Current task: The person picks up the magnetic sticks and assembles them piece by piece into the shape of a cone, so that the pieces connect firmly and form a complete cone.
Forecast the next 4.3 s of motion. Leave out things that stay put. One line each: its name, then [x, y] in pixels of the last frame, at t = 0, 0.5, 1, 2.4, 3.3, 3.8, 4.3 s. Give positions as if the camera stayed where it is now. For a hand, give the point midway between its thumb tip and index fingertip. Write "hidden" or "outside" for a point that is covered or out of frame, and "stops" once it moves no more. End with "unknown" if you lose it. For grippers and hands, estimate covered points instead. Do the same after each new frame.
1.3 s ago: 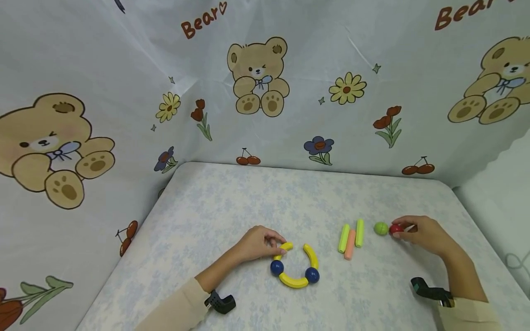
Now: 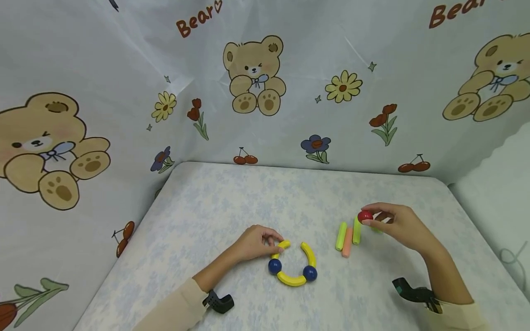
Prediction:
red magnetic ball: [365, 217] [344, 226] [321, 230] [295, 240] [295, 241] [295, 240] [294, 236]
right hand: [367, 219] [347, 226] [324, 233] [298, 241] [305, 244] stops

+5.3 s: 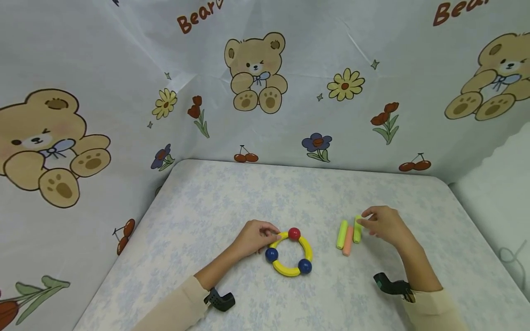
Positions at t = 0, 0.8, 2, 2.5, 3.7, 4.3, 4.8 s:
lime green magnetic stick: [358, 229] [356, 228] [353, 216] [328, 217] [300, 219] [300, 221] [298, 224]
right hand: [364, 221] [361, 226] [356, 214] [331, 217] [304, 221] [302, 225] [301, 226]

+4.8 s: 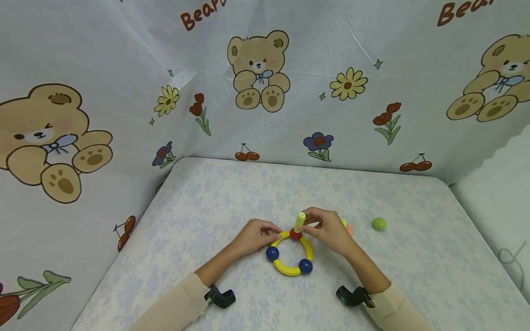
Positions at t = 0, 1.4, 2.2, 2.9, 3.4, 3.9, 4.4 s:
lime green magnetic stick: [299, 222] [299, 221] [299, 221] [297, 219] [297, 219] [296, 218] [291, 214]
pink magnetic stick: [350, 230] [350, 230] [350, 230] [349, 240] [353, 241] stops
right hand: [302, 225] [313, 219] [354, 220] [354, 235] stops

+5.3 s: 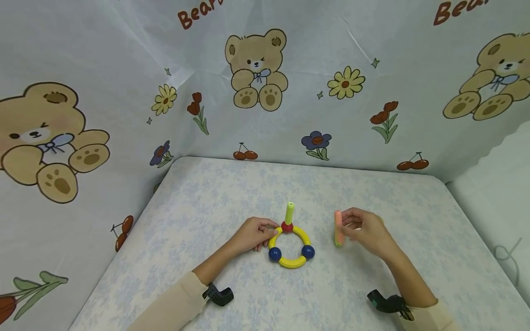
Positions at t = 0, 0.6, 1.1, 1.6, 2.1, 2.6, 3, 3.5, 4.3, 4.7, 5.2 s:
pink magnetic stick: [339, 226] [325, 226] [308, 232] [289, 236] [278, 242] stops
lime green magnetic stick: [338, 243] [338, 243] [338, 243] [338, 243] [338, 243] [338, 243] [338, 243] [338, 243] [338, 232] stops
right hand: [342, 224] [330, 226] [312, 233] [292, 237] [281, 241] [279, 244] [288, 240] [327, 220] [345, 228] [342, 233] [340, 234]

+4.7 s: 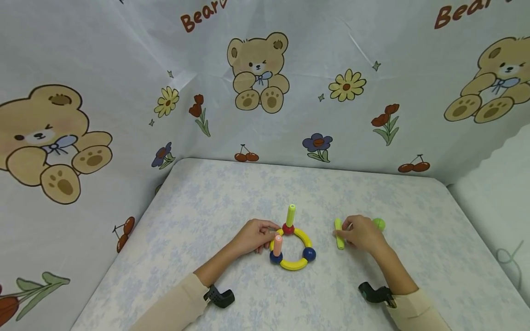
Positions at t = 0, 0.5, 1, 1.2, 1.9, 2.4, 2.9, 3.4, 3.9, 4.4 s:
lime green magnetic stick: [340, 234] [338, 234] [333, 233] [331, 232] [325, 233] [319, 238] [316, 242] stops
right hand: [343, 235] [342, 236] [335, 235] [334, 234] [330, 237] [324, 242] [319, 245] stops

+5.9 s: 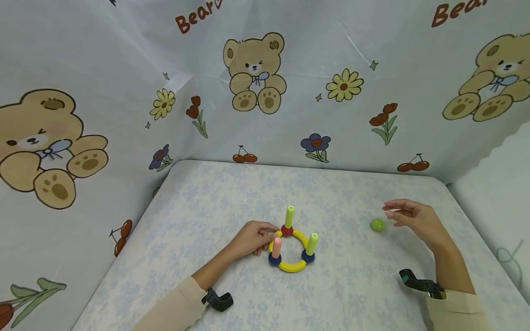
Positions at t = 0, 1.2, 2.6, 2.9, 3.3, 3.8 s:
green magnetic ball: [377, 224] [375, 221] [336, 216] [329, 221] [322, 227] [317, 230]
right hand: [391, 210] [379, 220] [342, 217] [334, 222] [328, 227] [323, 230]

